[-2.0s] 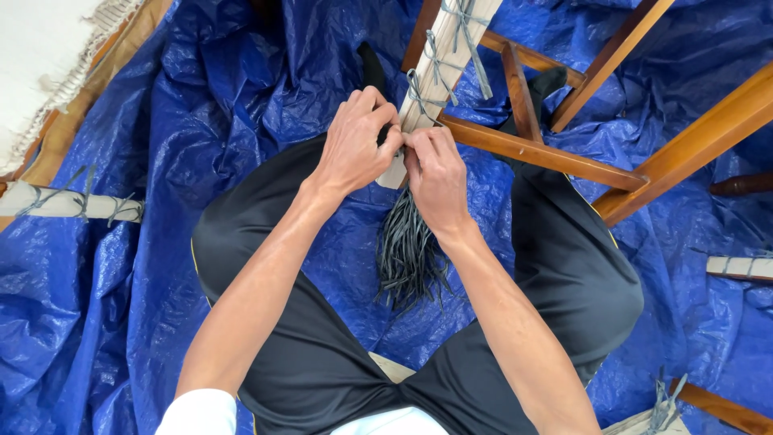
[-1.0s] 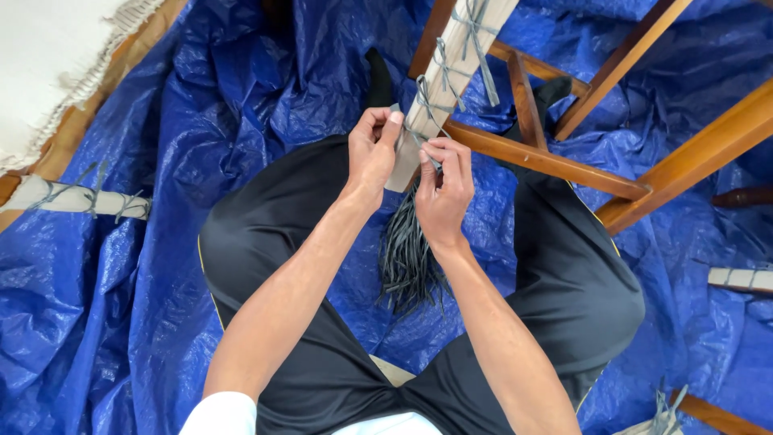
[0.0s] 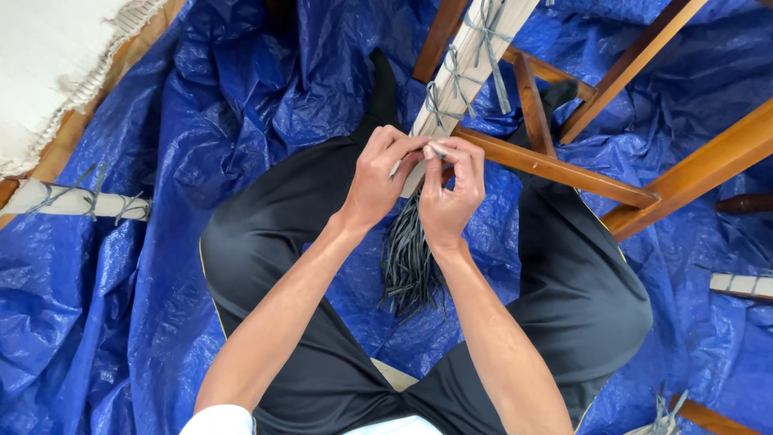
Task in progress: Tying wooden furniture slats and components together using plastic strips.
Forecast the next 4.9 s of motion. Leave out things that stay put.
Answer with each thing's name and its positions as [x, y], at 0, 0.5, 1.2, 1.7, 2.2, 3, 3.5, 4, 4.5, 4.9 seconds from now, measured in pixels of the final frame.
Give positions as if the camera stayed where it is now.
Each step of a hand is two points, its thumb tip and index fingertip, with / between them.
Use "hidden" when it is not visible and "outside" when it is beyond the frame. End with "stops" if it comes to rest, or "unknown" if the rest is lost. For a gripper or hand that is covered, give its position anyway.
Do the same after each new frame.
gray plastic strip: [428, 145] [421, 148] [413, 139] [423, 143] [415, 139] [418, 149] [426, 148] stops
left hand: [417, 154]/[422, 134] [413, 148]/[418, 138] [402, 119]/[399, 118] [419, 141]/[411, 140] [404, 135]/[413, 126] [413, 151]/[414, 137] [416, 146]/[412, 136] [419, 140]/[428, 131] [417, 142]/[422, 133] [418, 140]/[420, 135]
right hand: [428, 149]/[434, 150] [419, 151]/[423, 140] [428, 145]/[424, 144] [419, 142]/[419, 135] [419, 142]/[418, 143] [420, 152]/[424, 148] [428, 150]/[434, 141] [432, 149]/[437, 149] [428, 151]/[438, 153] [431, 157]/[442, 162]

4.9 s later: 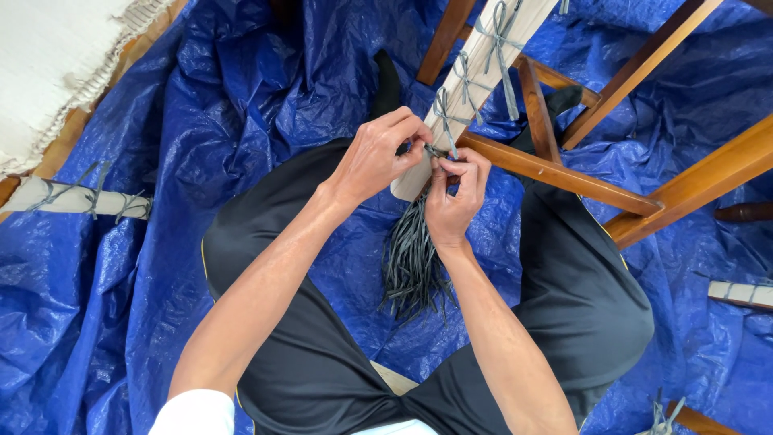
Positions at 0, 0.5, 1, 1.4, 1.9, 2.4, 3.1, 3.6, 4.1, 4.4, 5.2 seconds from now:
gray plastic strip: [432, 151] [431, 148] [426, 151] [428, 133] stops
gray plastic strip: hidden hidden hidden hidden hidden [440, 244] [494, 247] [435, 160] [405, 117] [397, 134] [406, 158]
left hand: [420, 142]/[423, 137] [430, 155]/[425, 136] [426, 160]/[423, 139] [387, 212]/[384, 205] [400, 251]/[397, 244] [400, 251]/[397, 244] [398, 251]/[396, 245] [379, 141]/[396, 152] [408, 117]/[415, 122] [379, 124]/[386, 123] [395, 159]/[395, 154]
right hand: [433, 159]/[444, 164] [438, 162]/[446, 163] [450, 178]/[456, 175] [470, 226]/[472, 229] [445, 244]/[450, 244] [442, 244]/[440, 245] [493, 246]/[483, 243] [452, 161]/[443, 160] [445, 156]/[443, 148] [452, 172]/[447, 169] [437, 171]/[431, 164]

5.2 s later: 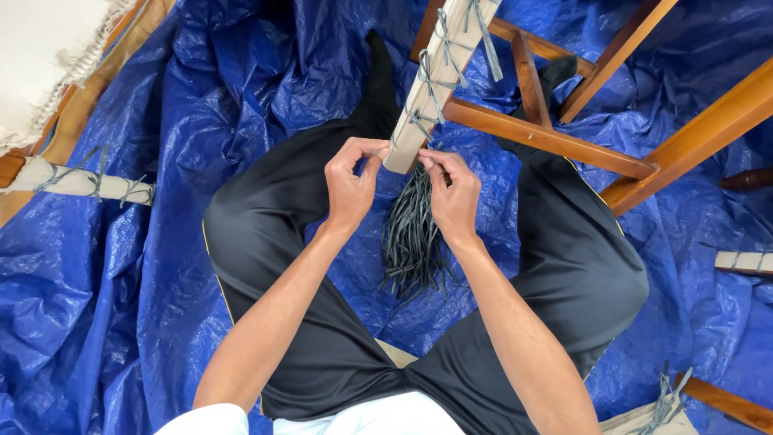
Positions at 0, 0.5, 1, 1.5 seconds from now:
gray plastic strip: [395, 147] [397, 157] [334, 121] [271, 134]
left hand: [384, 149]/[383, 144] [392, 158]/[389, 152] [312, 113]/[312, 119] [255, 138]/[245, 130]
right hand: [427, 159]/[421, 153] [420, 165]/[416, 157] [454, 185]/[453, 180] [431, 224]/[430, 220]

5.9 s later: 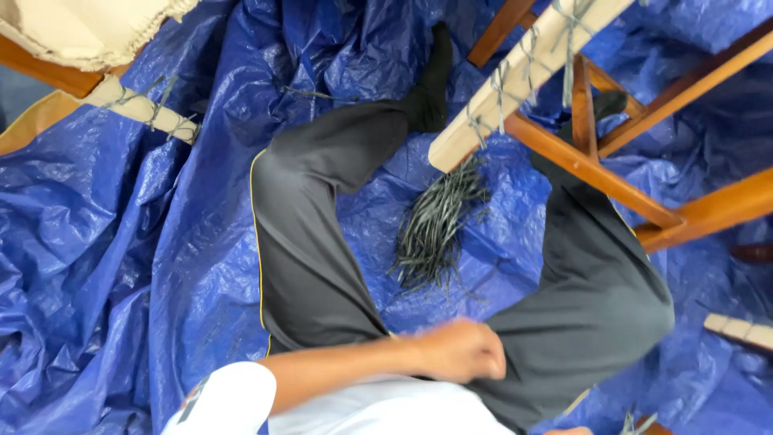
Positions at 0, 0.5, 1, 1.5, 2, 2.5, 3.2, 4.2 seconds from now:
bundle of gray plastic strips: [437, 222] [437, 222] [437, 222] [460, 231] [443, 238] [425, 220] [433, 237] [486, 244]
gray plastic strip: [308, 93] [339, 93] [398, 188] [523, 273] [578, 275] [567, 270] [500, 253] [493, 239]
left hand: [493, 369]/[492, 371] [334, 108]/[341, 98] [398, 187]/[405, 207] [479, 240]/[437, 206] [458, 247]/[427, 223] [439, 211]/[438, 216] [452, 215]/[444, 232] [486, 248]/[493, 234]

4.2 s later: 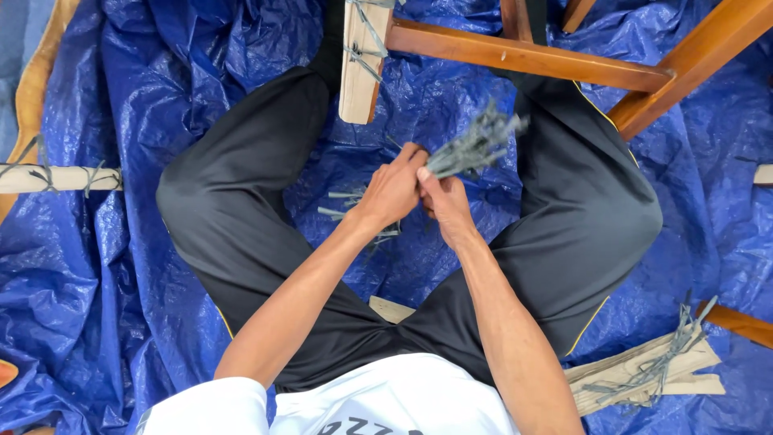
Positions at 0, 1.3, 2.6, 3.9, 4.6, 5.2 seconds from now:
bundle of gray plastic strips: [420, 175] [415, 180] [391, 170] [393, 173] stops
left hand: [420, 180]/[424, 161] [428, 188]/[426, 156] [399, 168]/[405, 149] [397, 172]/[403, 157] [404, 170]/[405, 155] [403, 167]/[405, 154]
right hand: [426, 170]/[426, 190] [431, 161]/[422, 182] [417, 174]/[420, 174] [421, 171]/[424, 168] [415, 172]/[419, 175] [411, 176]/[412, 173]

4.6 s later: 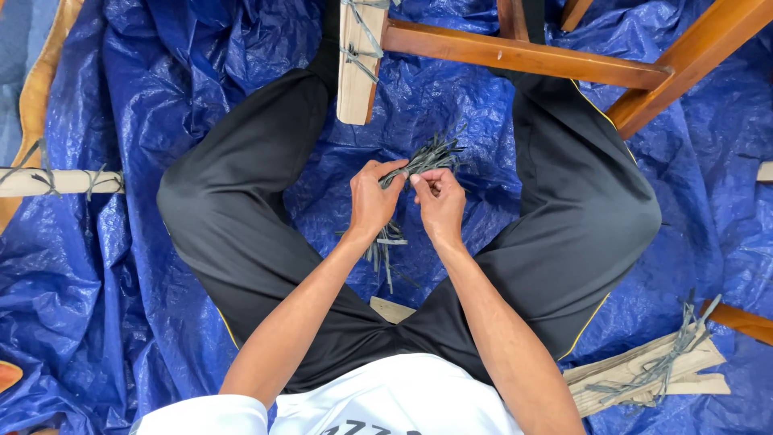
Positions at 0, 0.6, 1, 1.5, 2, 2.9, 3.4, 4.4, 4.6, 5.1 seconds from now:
bundle of gray plastic strips: [396, 178] [398, 176] [404, 174] [406, 172] [401, 167] [397, 167] [422, 172] [404, 185] [407, 191] [393, 243]
gray plastic strip: [408, 175] [407, 174] [414, 170] [416, 167] [408, 165] hidden hidden hidden hidden [394, 246]
gray plastic strip: hidden hidden hidden hidden hidden [407, 186] [401, 180] [381, 123] [352, 107] [350, 130]
left hand: [403, 174]/[404, 159] [402, 171]/[404, 158] [407, 172]/[404, 159] [414, 168]/[412, 167] [401, 158]/[399, 162] [398, 174]/[391, 171] [399, 174]/[395, 166] [380, 134]/[382, 133] [357, 114]/[357, 115] [352, 133]/[353, 137]
right hand: [414, 176]/[419, 178] [410, 179]/[411, 177] [428, 175]/[425, 176] [427, 172]/[419, 168] [421, 170]/[418, 168] [434, 166]/[412, 179] [413, 177]/[418, 175] [398, 188]/[401, 186] [402, 199]/[406, 201] [411, 164]/[403, 152]

